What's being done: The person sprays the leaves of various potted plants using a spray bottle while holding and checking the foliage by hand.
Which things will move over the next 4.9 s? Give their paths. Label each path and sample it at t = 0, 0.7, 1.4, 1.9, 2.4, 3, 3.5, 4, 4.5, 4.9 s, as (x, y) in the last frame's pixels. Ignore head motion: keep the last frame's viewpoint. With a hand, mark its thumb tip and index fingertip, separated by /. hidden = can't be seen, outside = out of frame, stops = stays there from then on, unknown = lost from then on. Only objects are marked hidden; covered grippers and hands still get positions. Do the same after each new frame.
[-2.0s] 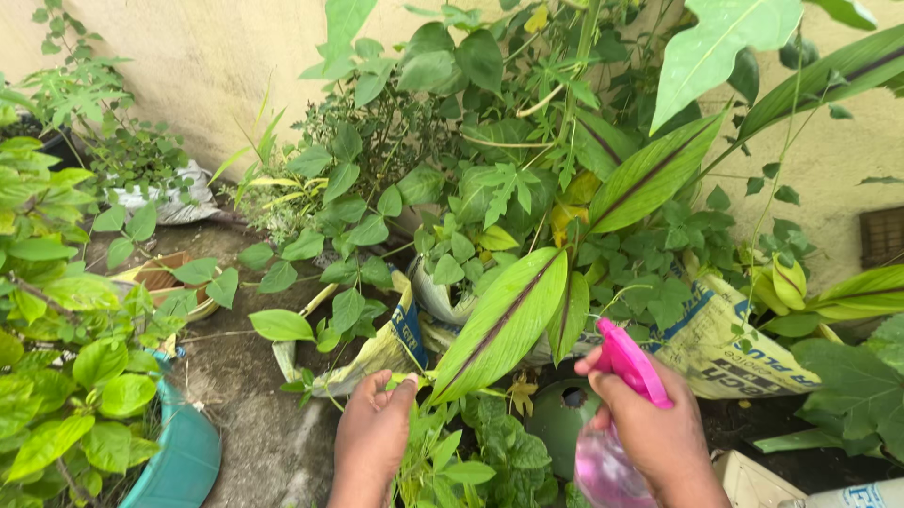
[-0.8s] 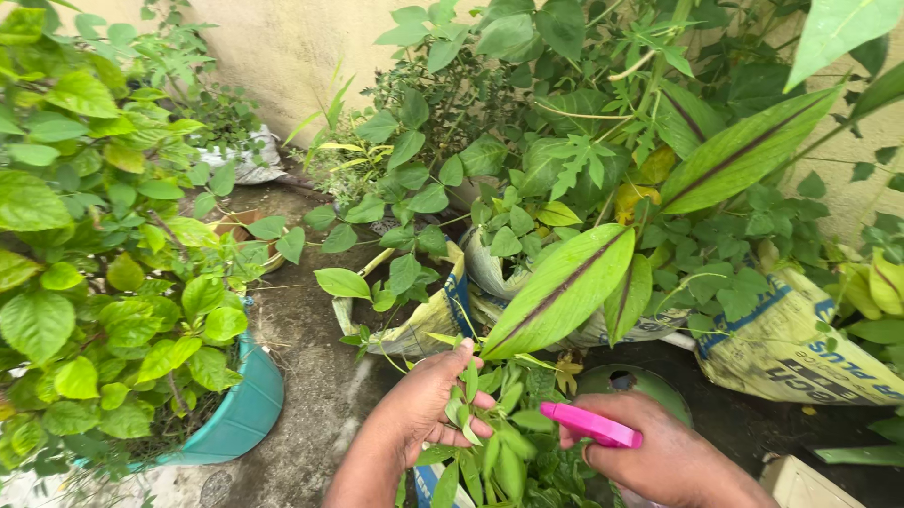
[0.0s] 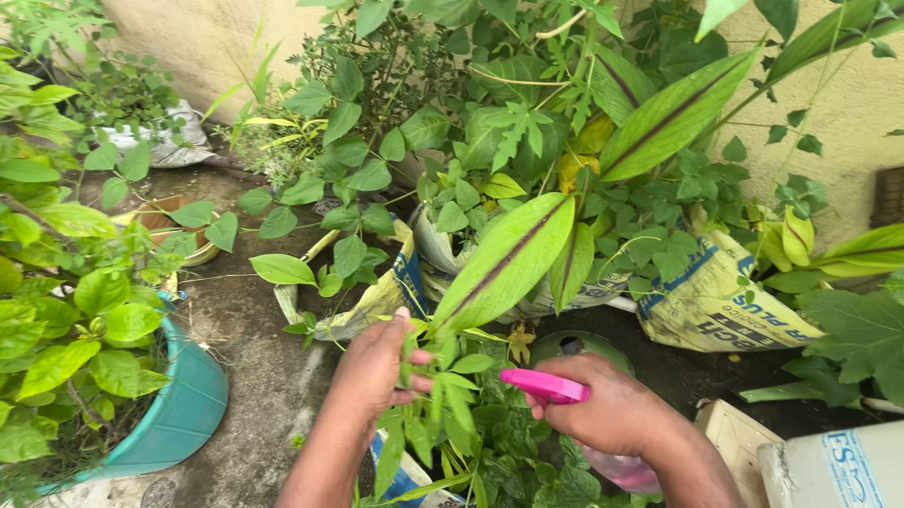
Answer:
pink spray bottle: (590, 423) (594, 425) (598, 424) (586, 427) (579, 419) (577, 416) (577, 411) (573, 406) (582, 414) (586, 417)
left hand: (400, 312)/(411, 325) (399, 322)/(381, 344) (406, 322)/(391, 345) (410, 322)/(393, 344) (415, 321)/(383, 326) (415, 320)/(382, 324) (418, 323)/(388, 330) (417, 323)/(387, 332) (406, 326)/(392, 333) (403, 325)/(393, 329)
right hand: (544, 411)/(531, 396) (554, 415)/(537, 403) (547, 416)/(544, 402) (542, 420)/(526, 404) (538, 407)/(523, 383) (539, 406)/(521, 378) (535, 397)/(519, 376) (537, 394)/(529, 378) (544, 400)/(523, 376) (553, 407)/(533, 391)

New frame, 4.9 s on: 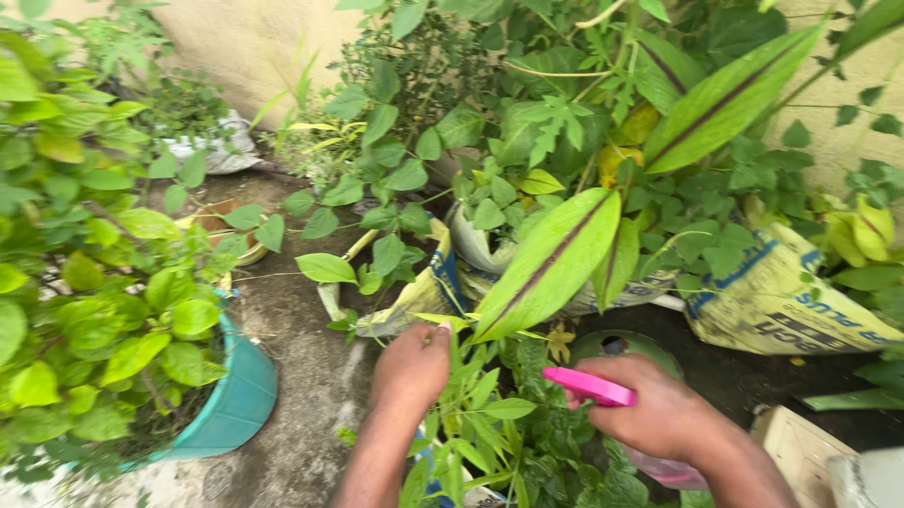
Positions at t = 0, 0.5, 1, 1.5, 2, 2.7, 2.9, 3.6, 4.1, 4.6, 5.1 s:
pink spray bottle: (633, 426) (602, 418) (597, 391) (569, 358) (560, 344) (694, 316) (698, 316) (741, 357) (674, 350) (658, 344) (643, 343)
left hand: (443, 327)/(433, 331) (422, 319)/(425, 329) (342, 312)/(352, 310) (363, 312)/(364, 304) (389, 306)/(382, 301) (431, 306)/(412, 291) (437, 307)/(420, 292) (479, 303)/(445, 269) (496, 330)/(457, 298) (499, 345)/(485, 322) (529, 368)/(520, 350)
right hand: (596, 415)/(575, 397) (571, 411)/(544, 380) (579, 402)/(569, 388) (563, 357)/(543, 337) (541, 362)/(535, 343) (661, 320)/(657, 302) (674, 312)/(671, 294) (753, 306)/(745, 297) (668, 306)/(666, 280) (639, 318)/(630, 300) (621, 324)/(614, 309)

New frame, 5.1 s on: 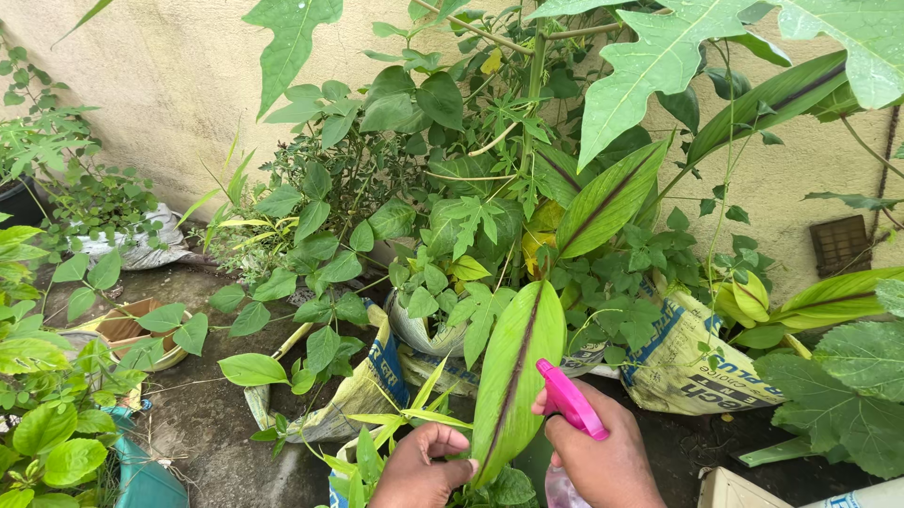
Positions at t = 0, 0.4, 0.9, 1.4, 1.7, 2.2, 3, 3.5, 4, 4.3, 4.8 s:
pink spray bottle: (571, 435) (597, 438) (487, 436) (370, 434) outside outside outside outside outside outside outside
left hand: (474, 466)/(465, 446) (491, 456)/(502, 437) (463, 408)/(458, 403) outside outside outside outside outside outside outside outside
right hand: (549, 417)/(541, 401) (573, 410)/(567, 400) unknown

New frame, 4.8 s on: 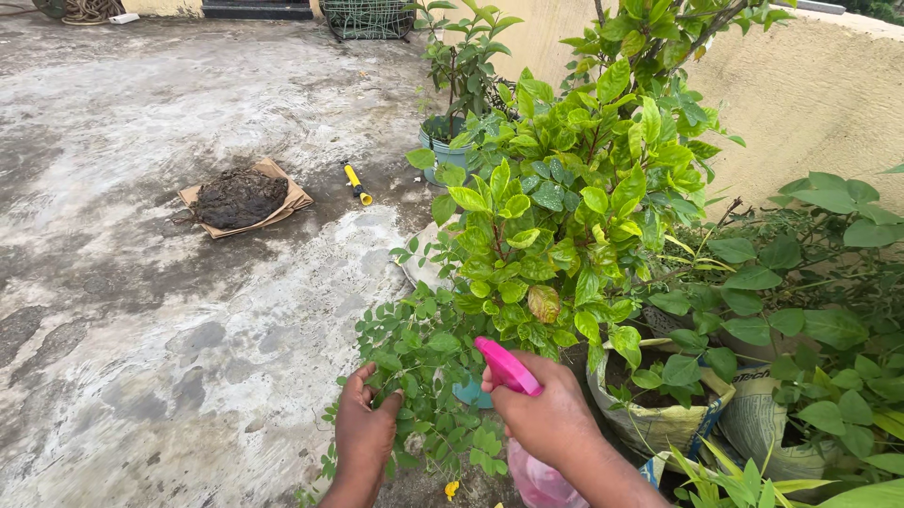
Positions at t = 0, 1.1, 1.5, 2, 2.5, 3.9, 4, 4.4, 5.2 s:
pink spray bottle: (528, 421) (646, 334) (736, 296) (809, 330) outside outside outside outside outside
left hand: (398, 394)/(373, 365) (476, 316)/(428, 280) (509, 249)/(475, 226) (525, 269)/(467, 241) (688, 392)/(656, 365) (793, 456)/(778, 474) (788, 443)/(778, 466) (778, 425)/(777, 435) (790, 438)/(739, 402)
right hand: (495, 392)/(488, 384) (622, 337)/(612, 325) (707, 281)/(695, 267) (786, 292)/(768, 270) outside/(892, 492) outside outside outside outside

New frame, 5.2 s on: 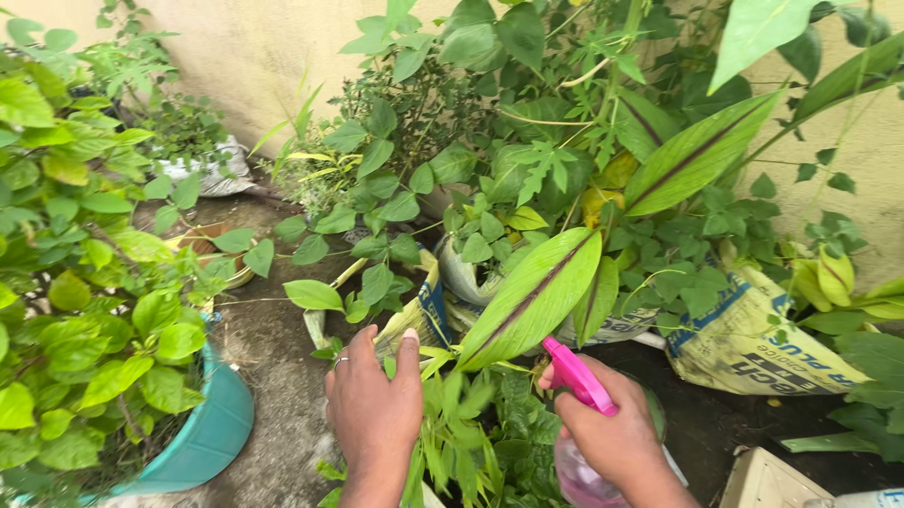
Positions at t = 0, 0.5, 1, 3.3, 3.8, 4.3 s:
pink spray bottle: (582, 421) (583, 418) (594, 419) (756, 325) (751, 361) (747, 377)
left hand: (411, 340)/(369, 331) (415, 342)/(387, 332) (420, 346)/(395, 334) unknown
right hand: (558, 395)/(549, 378) (558, 389)/(550, 369) (568, 383)/(561, 360) (722, 320)/(721, 305) (737, 345)/(735, 334) (750, 352)/(746, 345)

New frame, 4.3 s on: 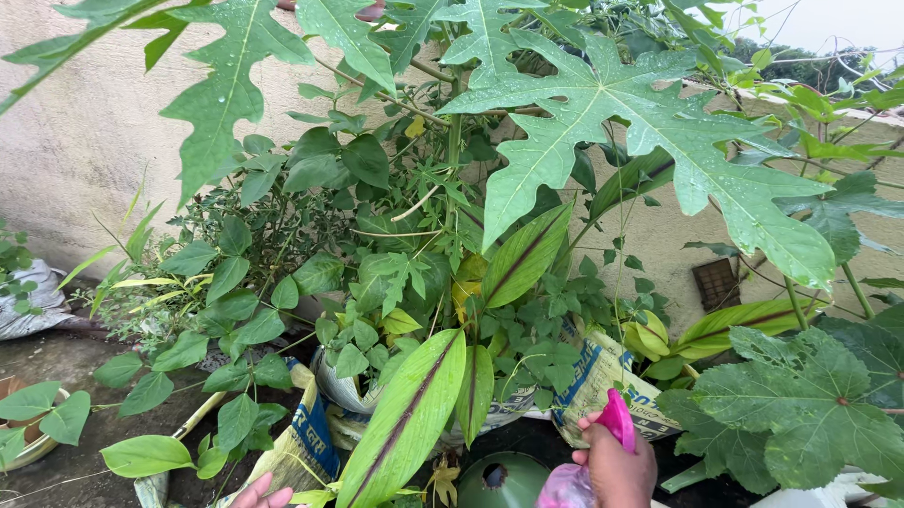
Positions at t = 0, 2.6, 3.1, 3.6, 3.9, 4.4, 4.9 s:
pink spray bottle: (593, 452) (526, 435) (516, 442) (502, 455) (501, 464) (500, 470) (500, 473)
right hand: (590, 427)/(587, 420) (512, 430)/(505, 398) (503, 430)/(498, 404) (488, 443)/(481, 421) (486, 447)/(479, 422) (483, 451)/(474, 429) (482, 450)/(475, 430)

